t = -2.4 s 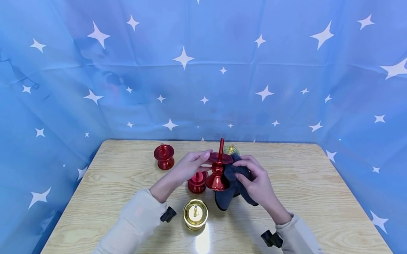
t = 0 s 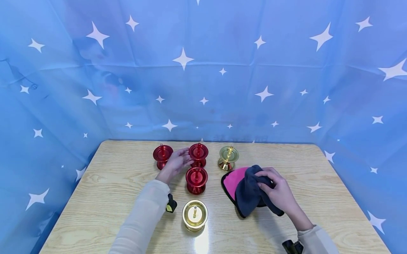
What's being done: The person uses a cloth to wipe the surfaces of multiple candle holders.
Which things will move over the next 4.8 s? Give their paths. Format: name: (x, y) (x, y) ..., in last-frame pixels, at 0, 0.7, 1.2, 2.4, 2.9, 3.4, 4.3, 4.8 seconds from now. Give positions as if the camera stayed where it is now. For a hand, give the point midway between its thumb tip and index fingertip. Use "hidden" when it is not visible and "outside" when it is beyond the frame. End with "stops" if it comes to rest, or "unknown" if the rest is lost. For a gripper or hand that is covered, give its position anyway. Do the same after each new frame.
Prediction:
red candle holder: (163, 157) (163, 157) (163, 157) (178, 150) (218, 160) (219, 169) (223, 174) (220, 176)
dark gray and pink cloth: (249, 190) (249, 191) (249, 192) (251, 179) (244, 171) (238, 178) (238, 191) (235, 193)
left hand: (193, 153) (177, 141) (153, 147) (177, 146) (216, 156) (220, 163) (227, 169) (227, 172)
right hand: (262, 180) (263, 180) (264, 181) (263, 167) (255, 156) (240, 166) (234, 173) (234, 176)

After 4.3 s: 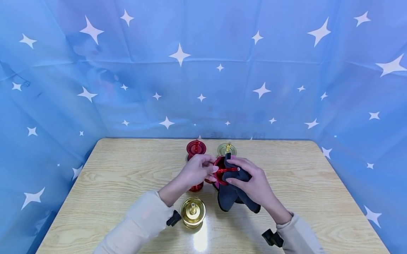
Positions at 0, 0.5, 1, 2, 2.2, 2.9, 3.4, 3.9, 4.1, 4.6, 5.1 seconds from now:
dark gray and pink cloth: (235, 188) (233, 190) (235, 190) (242, 188) (242, 188) (246, 183) (242, 187) (244, 188) (247, 188) (256, 169) (239, 177)
right hand: (232, 171) (231, 173) (232, 173) (238, 172) (237, 172) (239, 167) (234, 174) (237, 174) (239, 175) (257, 152) (241, 168)

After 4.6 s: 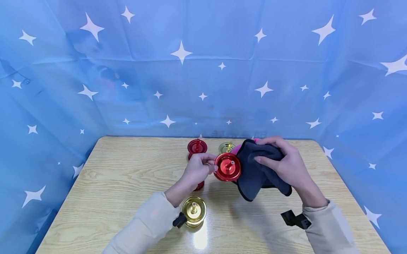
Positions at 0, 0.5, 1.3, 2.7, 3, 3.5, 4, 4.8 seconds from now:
red candle holder: (227, 168) (224, 166) (221, 173) (223, 175) (221, 171) (219, 168) (218, 170) (217, 171)
dark gray and pink cloth: (258, 169) (241, 177) (236, 185) (238, 183) (235, 184) (233, 184) (236, 180) (234, 179)
right hand: (260, 152) (242, 168) (242, 168) (240, 173) (241, 167) (240, 169) (239, 165) (235, 167)

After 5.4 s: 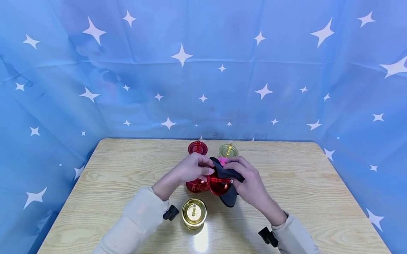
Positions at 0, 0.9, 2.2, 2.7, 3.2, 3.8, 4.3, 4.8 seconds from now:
red candle holder: (216, 183) (214, 167) (220, 162) (218, 161) (222, 159) (219, 161) (221, 163) (219, 161)
dark gray and pink cloth: (231, 180) (226, 187) (232, 186) (230, 183) stops
left hand: (219, 170) (217, 163) (220, 161) (221, 157) (224, 162) (224, 167) (221, 166) (219, 165)
right hand: (232, 173) (234, 170) (241, 168) (240, 164) (243, 163) (239, 168) stops

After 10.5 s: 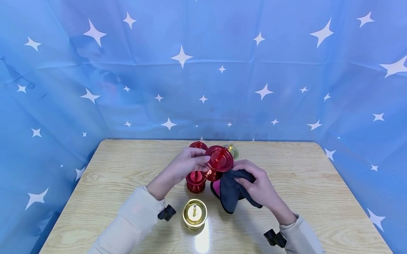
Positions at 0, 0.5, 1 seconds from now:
red candle holder: (217, 163) (181, 141) (170, 152)
dark gray and pink cloth: (234, 189) (253, 183) (261, 188)
left hand: (214, 157) (180, 141) (168, 152)
right hand: (239, 175) (264, 169) (273, 172)

